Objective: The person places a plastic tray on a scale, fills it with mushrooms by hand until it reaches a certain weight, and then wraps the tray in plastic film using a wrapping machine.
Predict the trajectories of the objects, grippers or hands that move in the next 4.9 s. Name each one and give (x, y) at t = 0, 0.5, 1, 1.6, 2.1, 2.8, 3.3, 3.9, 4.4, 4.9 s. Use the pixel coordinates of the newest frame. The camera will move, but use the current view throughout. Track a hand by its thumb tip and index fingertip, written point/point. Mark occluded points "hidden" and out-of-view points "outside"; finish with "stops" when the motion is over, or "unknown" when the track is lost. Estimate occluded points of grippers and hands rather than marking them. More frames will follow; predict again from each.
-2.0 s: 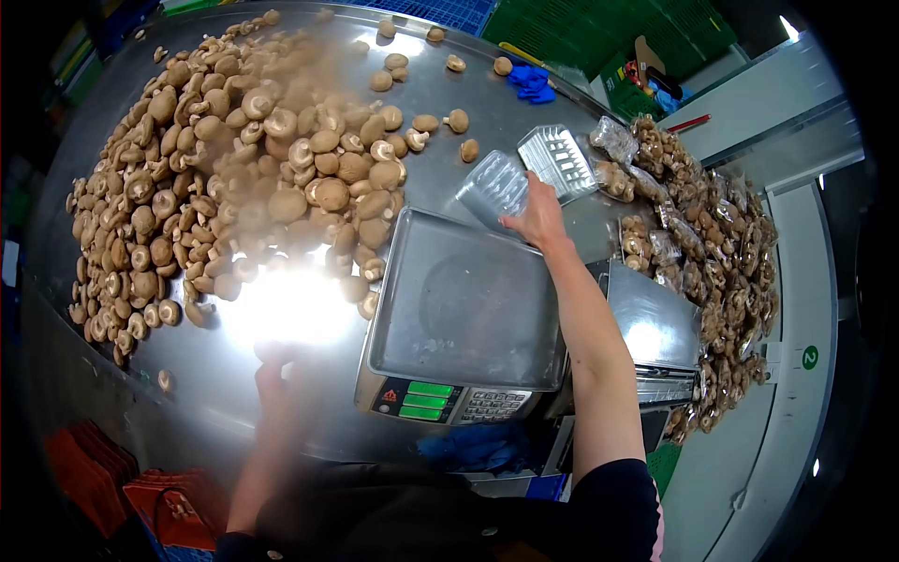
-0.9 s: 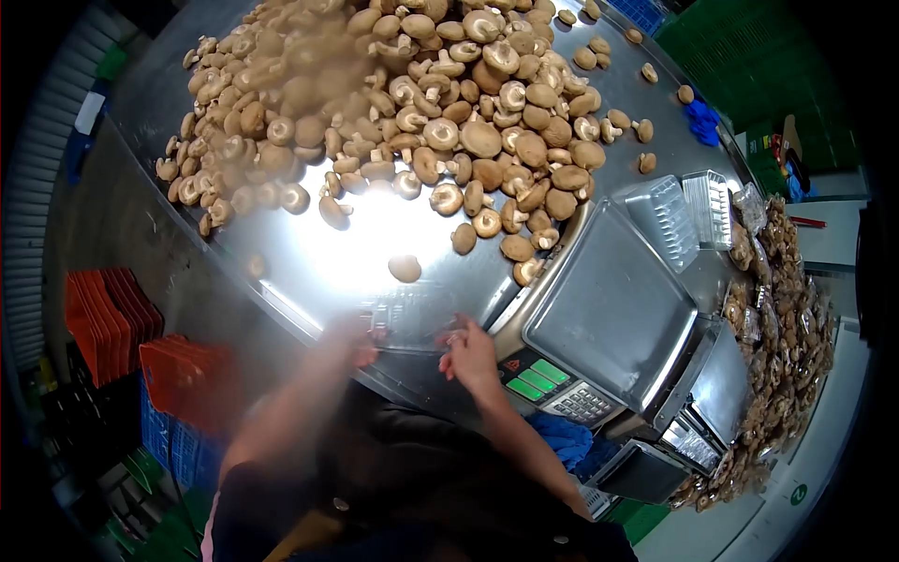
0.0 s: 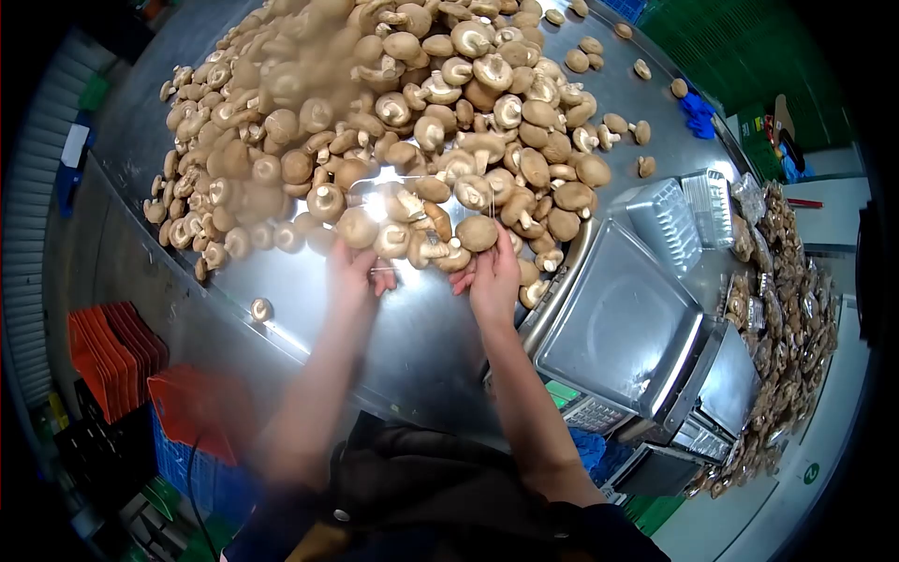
clear plastic tray: (421, 232) (577, 322) (604, 345) (604, 345) (610, 345) (614, 354) (614, 354) (614, 354) (622, 363) (625, 363)
round brown mushroom: (357, 228) (532, 307) (567, 344) (567, 344) (567, 349) (566, 356) (543, 361) hidden hidden hidden
left hand: (372, 244)/(375, 232) (533, 357)/(539, 325) (525, 356)/(534, 325) (449, 338)/(435, 306) (610, 348)/(623, 313) (602, 353)/(603, 311) (561, 408)/(565, 379) (479, 377)/(471, 347) (588, 373)/(617, 356) (594, 374)/(623, 352)
right hand: (483, 246)/(484, 219) (621, 357)/(631, 334) (659, 386)/(669, 364) (478, 321)/(484, 301) (652, 363)/(671, 342) (665, 381)/(675, 356) (662, 418)/(667, 406) (656, 415)/(660, 401) (652, 377)/(659, 360) (652, 375)/(654, 360)

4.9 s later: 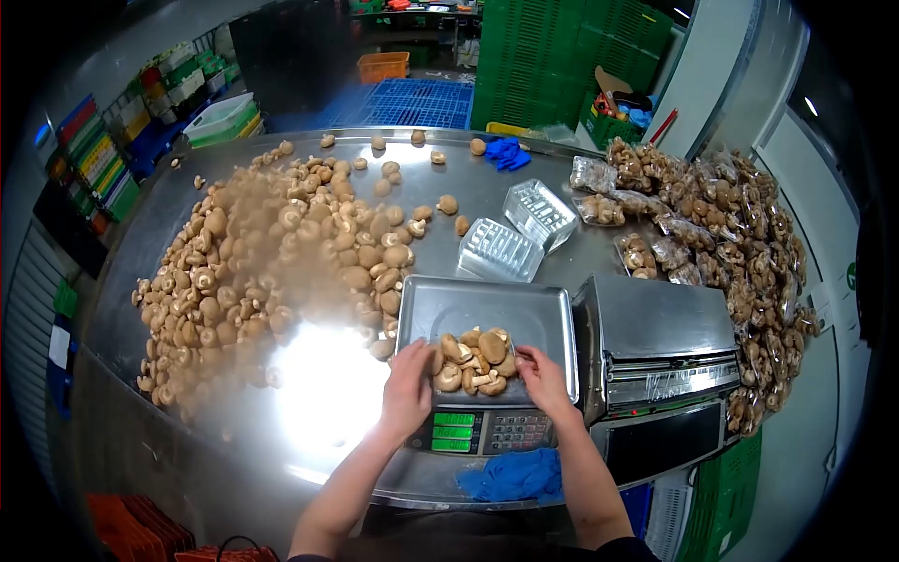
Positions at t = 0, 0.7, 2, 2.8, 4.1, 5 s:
clear plastic tray: (472, 364) (525, 369) (697, 325) (697, 325) (625, 506) (671, 542)
sheet of plastic film: hidden hidden (707, 379) (688, 312) (635, 502) (679, 535)
left hand: (424, 378)/(427, 348) (457, 394)/(449, 353) (648, 371)/(670, 350) (666, 298)/(650, 278) (578, 498)/(569, 512) (691, 541)/(698, 523)
right hand: (518, 361)/(520, 350) (561, 374)/(579, 336) (738, 365)/(740, 347) (720, 292)/(716, 276) (673, 482)/(677, 487) (696, 480)/(685, 473)

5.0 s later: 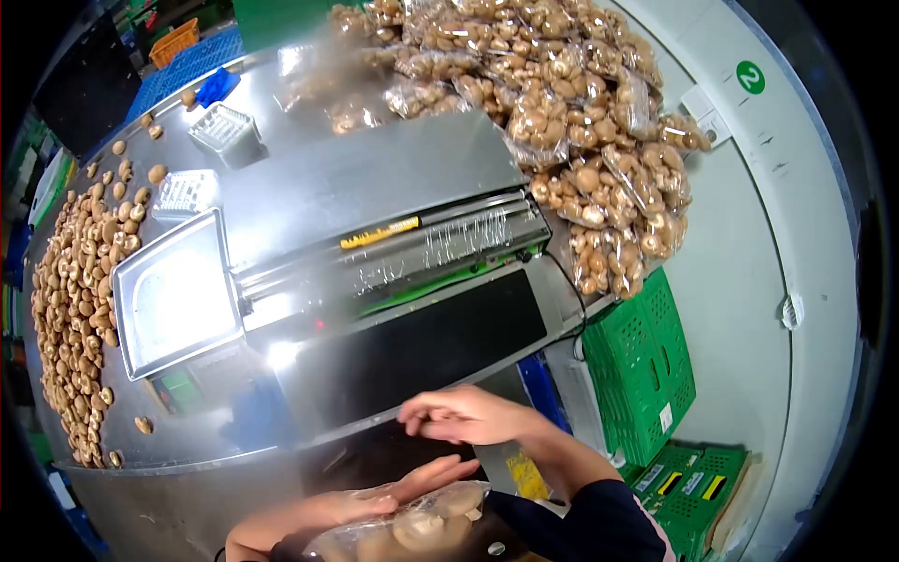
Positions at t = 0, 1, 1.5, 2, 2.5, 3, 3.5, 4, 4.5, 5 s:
left hand: (440, 535)/(463, 501) (140, 481)/(141, 477) (138, 492)/(133, 483) (133, 492)/(123, 479) (138, 486)/(123, 468) (99, 471)/(84, 450) (140, 444)/(126, 422) (112, 367)/(101, 353) (132, 349)/(117, 335) (91, 382)/(74, 389)
right hand: (427, 432)/(403, 419) (256, 369)/(250, 372) (261, 452)/(262, 450) (254, 449)/(254, 444) (255, 451)/(257, 445) (198, 453)/(203, 449) (124, 436)/(126, 432) (118, 225)/(127, 225) (95, 290)/(113, 295) (61, 329)/(62, 308)

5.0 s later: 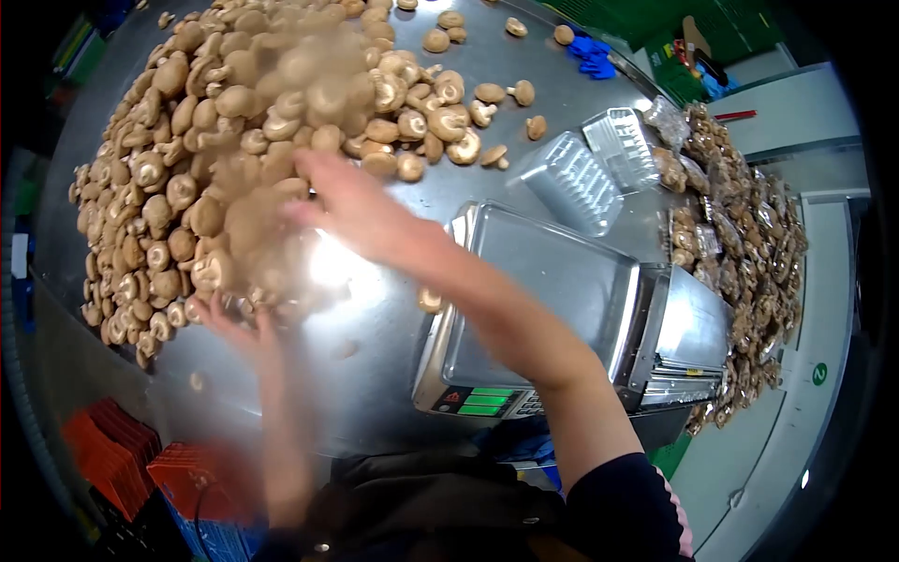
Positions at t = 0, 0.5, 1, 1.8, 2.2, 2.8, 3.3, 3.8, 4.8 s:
clear plastic tray: (570, 184) (564, 180) (566, 178) (373, 406) (344, 381) (280, 287) (281, 273) (277, 267) (550, 334)
large shiitake mushroom: hidden hidden hidden hidden hidden hidden hidden (293, 218) (596, 304)
left hand: (260, 301)/(203, 292) (363, 337)/(358, 305) (361, 347)/(353, 324) (319, 397)/(328, 397) (306, 411)/(310, 401) (240, 307)/(242, 296) (250, 311)/(254, 301) (247, 302)/(248, 288) (496, 339)/(493, 315)
right hand: (289, 211)/(298, 156) (578, 211)/(603, 166) (576, 213)/(603, 164) (395, 391)/(374, 366) (383, 379)/(381, 357) (320, 276)/(316, 262) (331, 273)/(328, 258) (330, 254)/(332, 231) (588, 345)/(599, 328)

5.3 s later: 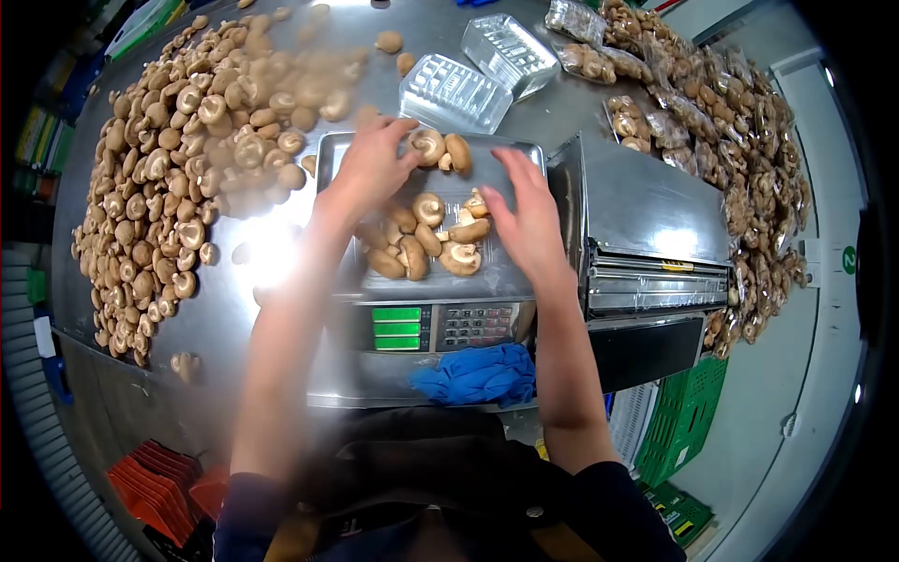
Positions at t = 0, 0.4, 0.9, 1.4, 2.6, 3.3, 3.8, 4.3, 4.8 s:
clear plastic tray: (428, 240) (428, 240) (428, 240) (428, 240) (511, 250) (688, 229) (688, 228) (688, 228) (715, 328)
sheet of plastic film: hidden hidden hidden hidden hidden (669, 290) (668, 287) (679, 200) (698, 312)
large shiitake mushroom: (426, 146) (417, 142) (309, 279) hidden hidden hidden hidden hidden hidden
large shiitake mushroom: (457, 153) (469, 151) (438, 220) (438, 220) (529, 232) (699, 217) (704, 218) (704, 218) (732, 338)
left hand: (414, 151)/(410, 122) (422, 155)/(413, 124) (292, 288)/(300, 257) (253, 337)/(239, 328) (419, 279)/(419, 235) (651, 236)/(647, 208) (653, 298)/(663, 289) (689, 169)/(662, 137) (713, 298)/(700, 305)
right hand: (491, 190)/(503, 154) (464, 171)/(473, 122) (443, 244)/(452, 183) (503, 266)/(508, 234) (577, 275)/(593, 212) (713, 251)/(717, 216) (721, 291)/(721, 285) (736, 199)/(736, 184) (750, 303)/(746, 312)

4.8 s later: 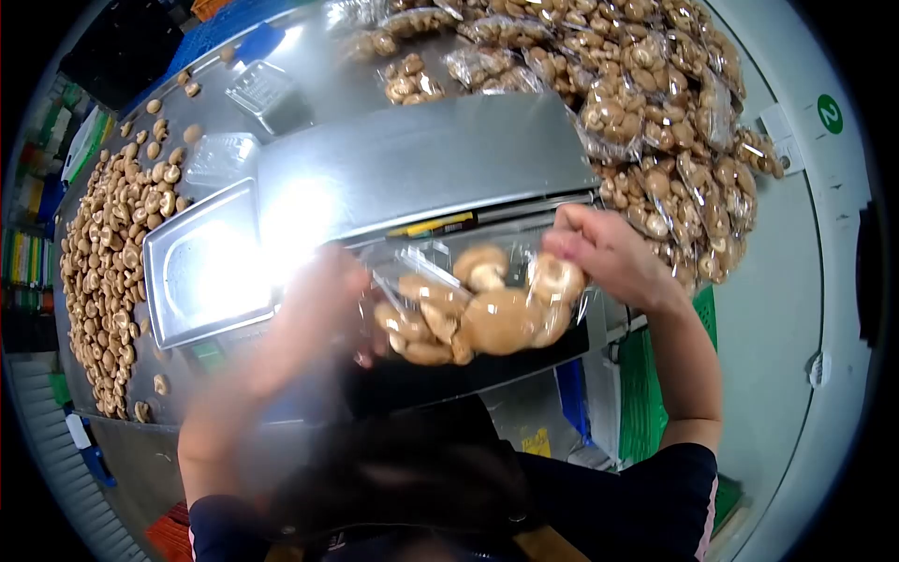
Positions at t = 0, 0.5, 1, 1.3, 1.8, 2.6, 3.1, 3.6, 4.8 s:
clear plastic tray: (475, 306) (436, 362) (405, 441) (417, 523) (387, 494) hidden hidden hidden hidden
sheet of plastic film: (464, 284) (440, 355) (405, 440) (413, 517) (390, 484) hidden hidden hidden hidden
large shiitake mushroom: (499, 320) (447, 363) (402, 423) (371, 533) (358, 514) hidden hidden hidden hidden
left hand: (366, 269)/(362, 285) (348, 348)/(346, 357) (350, 427)/(350, 435) (359, 471)/(360, 449) (412, 490)/(423, 470) (247, 433)/(252, 424) (176, 406)/(152, 391) (120, 378)/(108, 383) (122, 359)/(120, 355)
right hand: (543, 239)/(566, 255) (534, 313)/(533, 324) (430, 404)/(422, 414) (366, 497)/(372, 496) (424, 498)/(407, 466) (275, 225)/(287, 239) (150, 323)/(161, 332) (175, 198)/(166, 184) (237, 184)/(236, 139)

